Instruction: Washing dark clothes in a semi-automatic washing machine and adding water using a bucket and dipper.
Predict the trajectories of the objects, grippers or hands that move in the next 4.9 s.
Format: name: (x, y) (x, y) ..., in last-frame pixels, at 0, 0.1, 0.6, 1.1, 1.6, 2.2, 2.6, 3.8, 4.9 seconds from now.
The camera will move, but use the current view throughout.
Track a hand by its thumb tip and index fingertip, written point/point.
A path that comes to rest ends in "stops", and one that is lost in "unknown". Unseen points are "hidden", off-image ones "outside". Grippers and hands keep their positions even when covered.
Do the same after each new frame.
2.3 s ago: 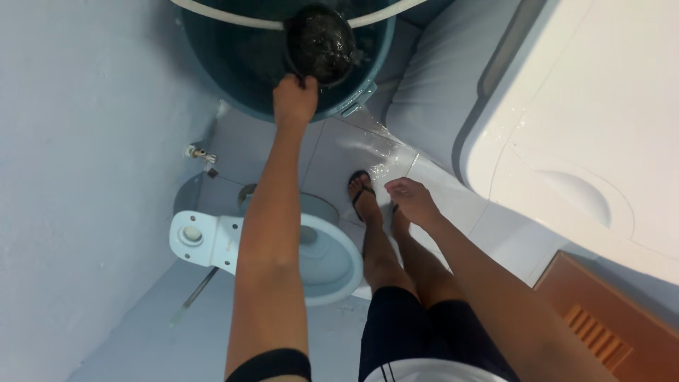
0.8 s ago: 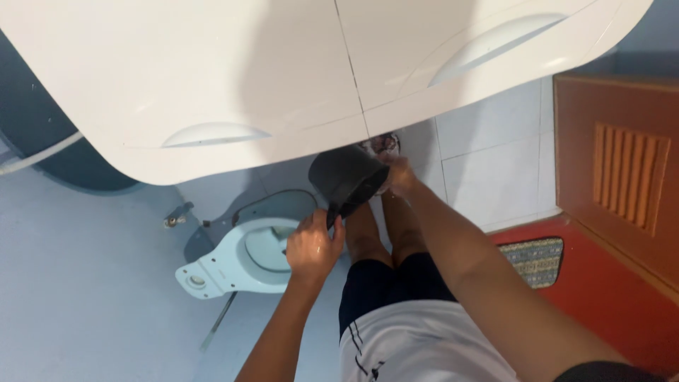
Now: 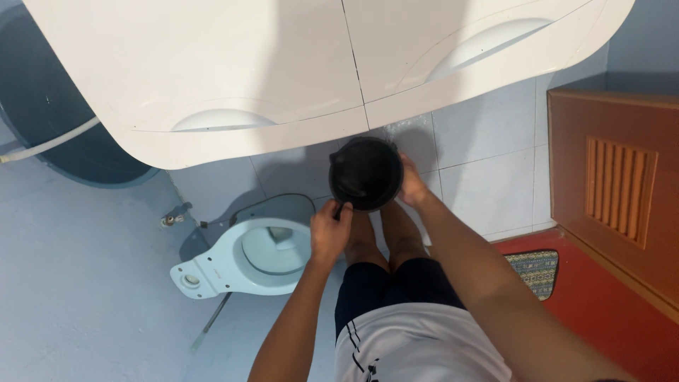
black plastic dipper: (366, 173) (371, 170) (419, 163) (441, 167) (421, 157) (371, 180) (340, 170) (81, 138) (185, 100)
left hand: (349, 205)/(345, 212) (349, 197)/(352, 208) (378, 170)/(387, 174) (401, 152)/(405, 150) (403, 177)/(395, 183) (353, 226)/(346, 220) (336, 221)/(326, 219) (117, 170)/(123, 174) (196, 137)/(193, 141)
right hand: (399, 153)/(383, 154) (410, 146)/(390, 148) (447, 170)/(452, 149) (446, 186)/(430, 159) (450, 161)/(456, 142) (377, 162)/(374, 156) (360, 163)/(355, 151) (132, 127)/(112, 69) (127, 100)/(107, 92)

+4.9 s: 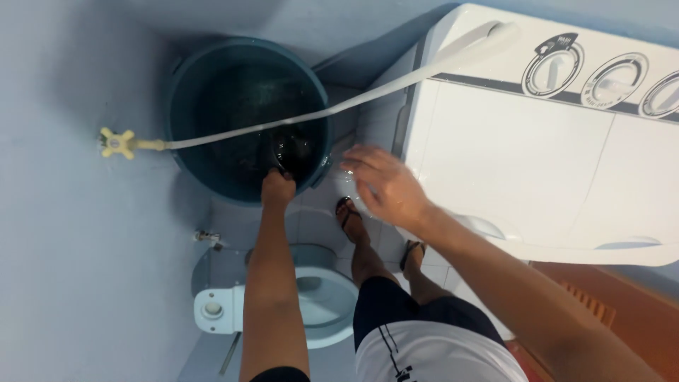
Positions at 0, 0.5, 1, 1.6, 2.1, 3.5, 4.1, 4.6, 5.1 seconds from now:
black plastic dipper: (291, 146) (274, 141) (274, 95) (283, 87) (312, 75) (341, 83) (270, 149) (279, 155) (274, 159)
white inlet hose: (329, 111) (329, 111) (329, 111) (329, 111) (329, 111) (329, 111) (329, 111) (329, 111) (349, 136)
left hand: (288, 180)/(280, 181) (272, 194)/(262, 188) (274, 168)/(259, 160) (285, 156)/(269, 149) (301, 145)/(314, 146) (328, 86)/(336, 88) (271, 180)/(261, 180) (294, 174)/(284, 161) (430, 82)/(426, 47)
right hand: (360, 182)/(345, 171) (335, 121)/(325, 117) (330, 79)/(321, 87) (335, 65)/(324, 72) (353, 82)/(363, 44) (376, 73)/(355, 41) (321, 174)/(316, 154) (381, 172)/(369, 155) (491, 69)/(482, 44)

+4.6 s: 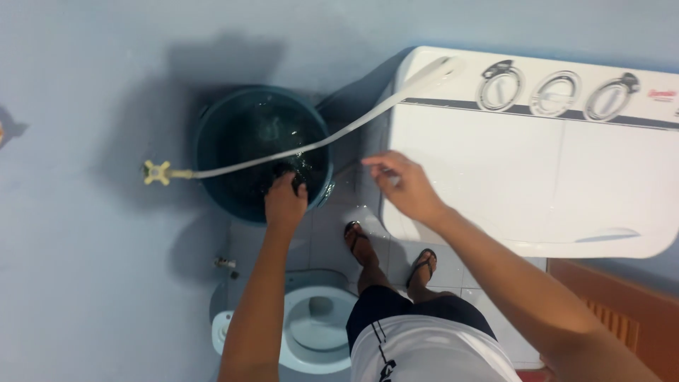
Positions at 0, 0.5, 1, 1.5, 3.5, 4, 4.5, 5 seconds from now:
white inlet hose: (331, 139) (342, 145) (296, 168) (288, 181) (340, 168) stops
left hand: (301, 188)/(291, 177) (414, 97)/(407, 68) (397, 93)/(393, 76) (378, 117)/(373, 106) (316, 169)/(308, 129) (345, 192)/(335, 177) (346, 204)/(328, 176) (355, 193)/(349, 180)
right hand: (377, 177)/(364, 163) (465, 82)/(454, 62) (468, 90)/(448, 79) (469, 112)/(461, 99) (386, 174)/(356, 141) (391, 195)/(386, 169) (399, 199)/(381, 176) (451, 194)/(442, 170)

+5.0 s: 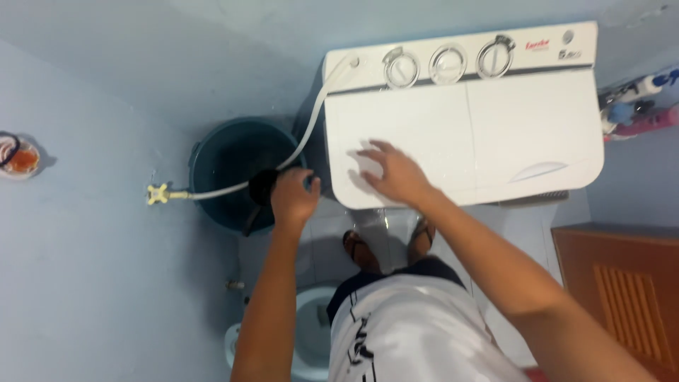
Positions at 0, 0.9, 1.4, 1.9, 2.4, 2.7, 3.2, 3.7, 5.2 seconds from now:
left hand: (306, 185)/(300, 176) (414, 273)/(409, 264) (413, 304)/(406, 306) (419, 303)/(409, 302) (413, 283)/(402, 294) (415, 276)/(405, 276) (435, 132)/(421, 101) (443, 129)/(420, 78) (438, 106)/(407, 79)
right hand: (380, 168)/(368, 150) (477, 280)/(471, 270) (469, 300)/(470, 306) (460, 289)/(469, 298) (461, 273)/(466, 285) (471, 262)/(469, 258) (481, 119)/(497, 74) (460, 113)/(479, 63) (481, 88)/(469, 66)

